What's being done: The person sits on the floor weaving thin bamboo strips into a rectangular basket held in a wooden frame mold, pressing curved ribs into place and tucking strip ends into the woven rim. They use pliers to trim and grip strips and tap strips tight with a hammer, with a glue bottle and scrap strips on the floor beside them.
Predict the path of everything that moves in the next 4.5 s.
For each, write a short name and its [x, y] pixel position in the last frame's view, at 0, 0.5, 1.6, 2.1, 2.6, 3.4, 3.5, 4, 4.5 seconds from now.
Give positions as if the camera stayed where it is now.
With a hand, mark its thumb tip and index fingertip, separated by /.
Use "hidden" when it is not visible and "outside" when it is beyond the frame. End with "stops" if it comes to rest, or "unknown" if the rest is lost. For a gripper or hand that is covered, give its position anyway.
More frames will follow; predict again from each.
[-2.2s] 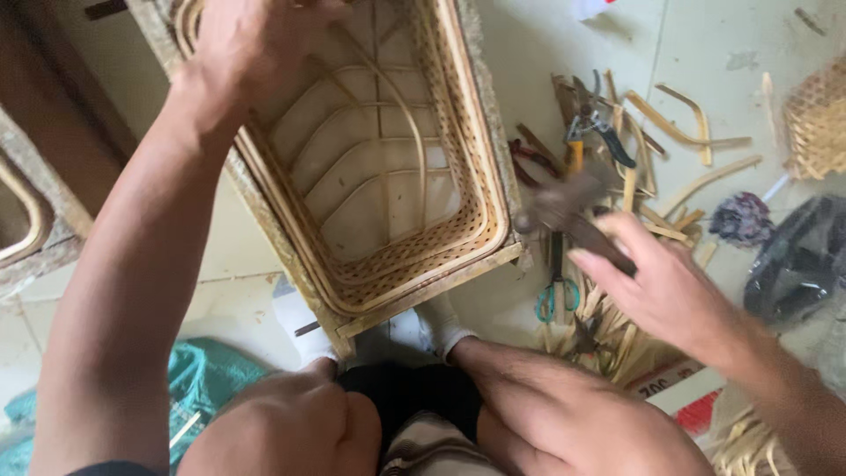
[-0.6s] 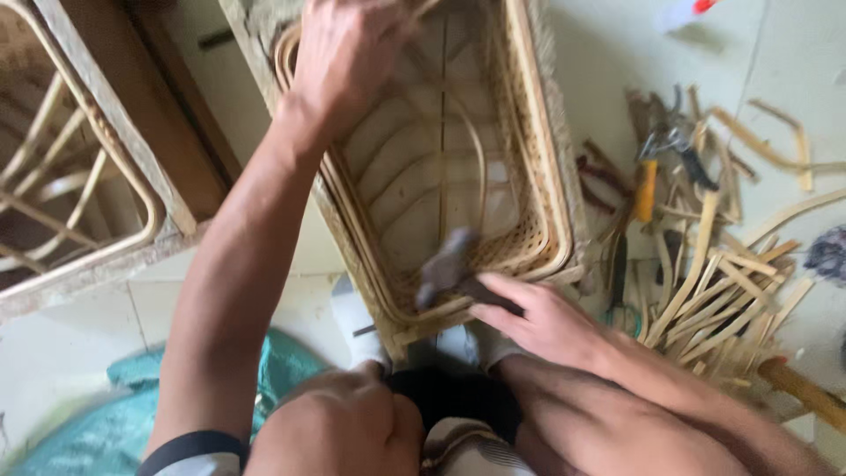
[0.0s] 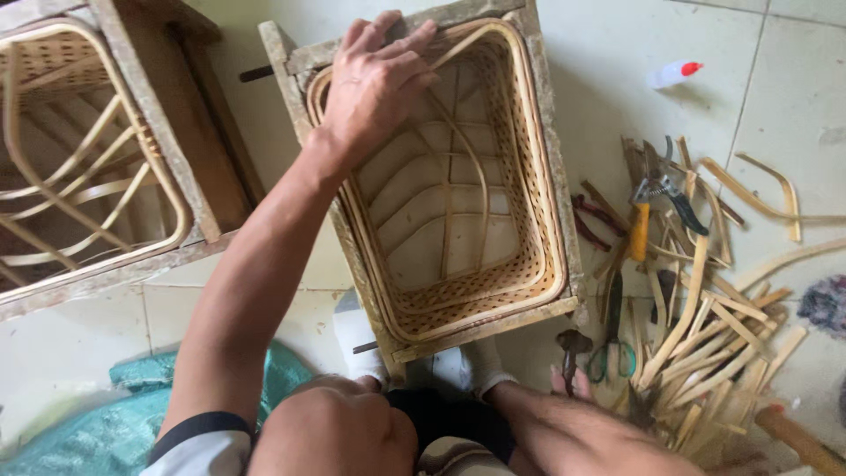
dark hammer: [570, 370] [551, 347] hidden hidden hidden hidden hidden [539, 358] [539, 358]
left hand: [427, 80]/[421, 71] [436, 76]/[426, 67] [421, 98]/[409, 89] [420, 93]/[408, 87] [422, 89]/[410, 84] [403, 92]/[390, 85] [401, 90]/[387, 85] [396, 87]/[383, 81] [395, 92]/[385, 45]
right hand: [540, 444]/[523, 408] [527, 338]/[529, 322] [491, 21]/[477, 20] [448, 96]/[440, 114] [351, 221]/[346, 206] [342, 226]/[327, 221] [341, 226]/[328, 225] [354, 202]/[346, 188] [513, 141]/[478, 120]

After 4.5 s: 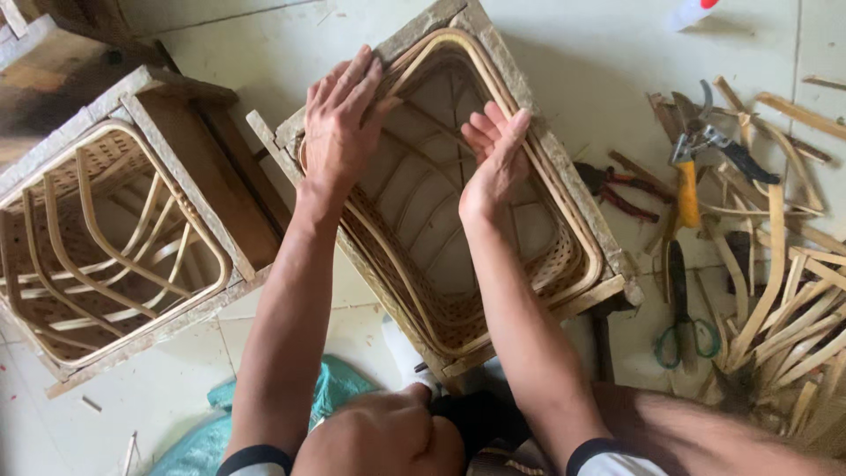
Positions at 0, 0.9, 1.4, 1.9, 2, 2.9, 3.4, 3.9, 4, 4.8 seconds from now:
woven basket in wooden frame mold: [447, 192] [445, 197] [452, 200] [439, 193] [436, 194] [453, 187] [449, 177] [443, 176] [445, 171] [440, 177]
orange and black pruning shears: [703, 148] [703, 148] [703, 148] [703, 148] [709, 146] [833, 175] stops
curved bamboo strip: hidden hidden hidden hidden hidden [822, 47] [597, 182] [560, 166] [565, 163] [515, 155]
left hand: [397, 100]/[377, 57] [388, 83]/[383, 55] [351, 95]/[360, 72] [357, 97]/[357, 88] [354, 99]/[355, 86] [366, 91]/[369, 62] [380, 86]/[381, 54] [384, 81]/[385, 56] [381, 80]/[383, 53] [369, 81]/[400, 41]
right hand: [525, 120]/[490, 107] [522, 126]/[487, 109] [828, 113]/[824, 114] [657, 184]/[758, 125] [662, 181]/[749, 127] [749, 81]/[747, 84] [524, 41]/[509, 61] [474, 45]/[466, 65] [474, 50]/[467, 54] [417, 96]/[406, 76]

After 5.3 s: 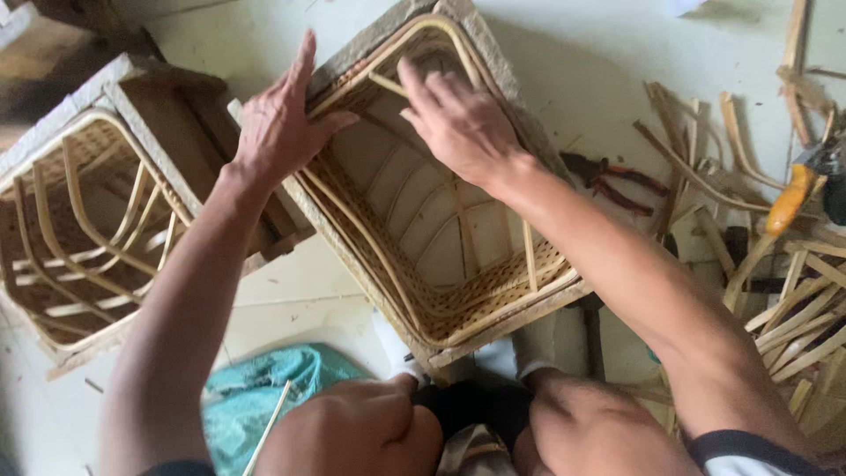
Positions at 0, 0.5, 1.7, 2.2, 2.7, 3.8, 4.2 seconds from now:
woven basket in wooden frame mold: [436, 185] [428, 180] [428, 180] [428, 180] [436, 184] [444, 208] [454, 203]
dark hammer: [594, 337] [594, 337] [594, 337] [594, 337] [594, 337] [388, 266] [332, 260]
curved bamboo strip: [496, 165] [484, 147] stops
left hand: [354, 116]/[317, 40] [120, 272]/[72, 317] [300, 208]/[281, 225] [299, 188]/[235, 160] [315, 198]/[242, 168] [328, 176]/[296, 166] [325, 182]/[297, 175]
right hand: [403, 110]/[400, 53] [603, 312]/[638, 253] [647, 316]/[654, 309] [658, 284]/[661, 271] [642, 298]/[652, 289] [421, 201]/[376, 228] [383, 209]/[343, 223]

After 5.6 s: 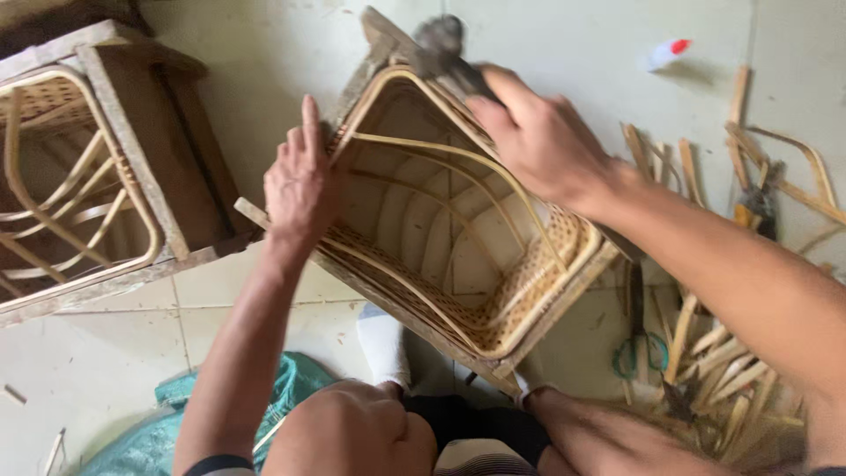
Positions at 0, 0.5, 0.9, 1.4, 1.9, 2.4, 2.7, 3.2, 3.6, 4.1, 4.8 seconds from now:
woven basket in wooden frame mold: [449, 212] [447, 213] [443, 213] [437, 210] [437, 210] [454, 202] [445, 197] [433, 200] [432, 199] [429, 197] [439, 201]
dark hammer: [516, 132] [426, 137] [485, 160] [632, 380] [582, 347] stops
red-handled pliers: [601, 203] [601, 203] [601, 203] [601, 203] [601, 203] [629, 186] [706, 171] [326, 210] [310, 209] [310, 215] [617, 238]
left hand: [329, 158]/[301, 96] [335, 155]/[295, 100] [319, 149]/[299, 96] [320, 264]/[311, 275] [306, 253]/[295, 267] [333, 236]/[323, 258] [328, 222]/[312, 248] [332, 222]/[316, 249] [334, 221]/[317, 248] [332, 219]/[315, 248] [343, 168]/[315, 162]
right hand: [489, 113]/[480, 99] [402, 126]/[399, 107] [475, 170]/[470, 130] outside/[604, 473] [619, 292]/[618, 282] [645, 213]/[651, 197] [689, 222]/[686, 221] [410, 227]/[409, 206] [400, 231]/[414, 218] [397, 233]/[410, 219] [632, 296]/[616, 257]

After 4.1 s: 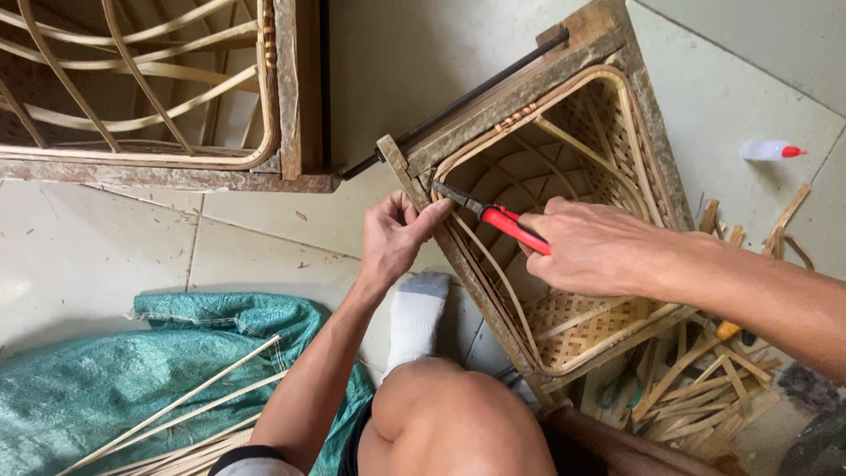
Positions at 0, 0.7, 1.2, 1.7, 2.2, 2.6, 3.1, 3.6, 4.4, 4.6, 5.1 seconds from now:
woven basket in wooden frame mold: [558, 222] [552, 224] [521, 222] [526, 222] [528, 224] [499, 216] [534, 217] [540, 218] [561, 226] [558, 223] [516, 214]
red-handled pliers: [497, 218] [719, 323] [624, 394] [589, 370] [609, 381] stops
curved bamboo strip: hidden hidden hidden hidden [708, 290] [707, 249] [666, 240] [599, 224] [591, 225] [582, 231] [596, 205]
left hand: [441, 204]/[409, 227] [478, 158]/[450, 139] [439, 155]/[414, 148] [440, 311]/[469, 273] [455, 328]/[498, 274] [423, 164]/[417, 120] [446, 144]/[439, 108] [457, 147]/[452, 111] [462, 152]/[506, 126] [450, 152]/[492, 129] [442, 151]/[418, 115]
right hand: [542, 256]/[543, 241] [692, 368]/[681, 328] [608, 413]/[611, 415] [573, 394]/[586, 392] [708, 304]/[713, 297] [702, 255]/[701, 257] [788, 183]/[762, 181] [560, 161]/[556, 131] [530, 168]/[514, 145] [520, 169]/[506, 148] [671, 253]/[691, 252]

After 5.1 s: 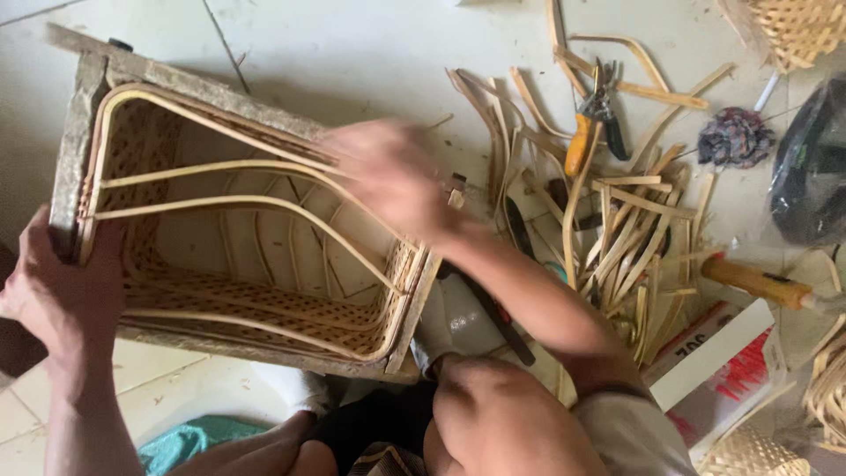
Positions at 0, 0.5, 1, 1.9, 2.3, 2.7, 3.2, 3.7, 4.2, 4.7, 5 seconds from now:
woven basket in wooden frame mold: [251, 225] [255, 221] [264, 184] [240, 211] [240, 211] [248, 221] [246, 212] [254, 222] [262, 221] [246, 225] [260, 224]
short bent bamboo strip: hidden hidden hidden [554, 113] [541, 120] [414, 152] [410, 160] [404, 175] [395, 174] stops
left hand: [114, 234]/[61, 223] [93, 234]/[74, 259] [112, 245]/[91, 256] [212, 378]/[223, 382] [222, 351]/[246, 371] [336, 305]/[329, 256] [361, 318]/[359, 270] [354, 323]/[361, 281] [355, 318]/[361, 283] [306, 136]/[276, 69] [326, 113]/[263, 70]
right hand: [349, 172]/[341, 165] [434, 177]/[461, 142] [414, 20]/outside [564, 85]/[563, 89] [530, 81]/[524, 56] [387, 98]/[379, 56] [390, 114]/[384, 80] [379, 134]/[371, 99] [370, 136]/[364, 103] [361, 133]/[355, 100] [370, 134]/[365, 101]

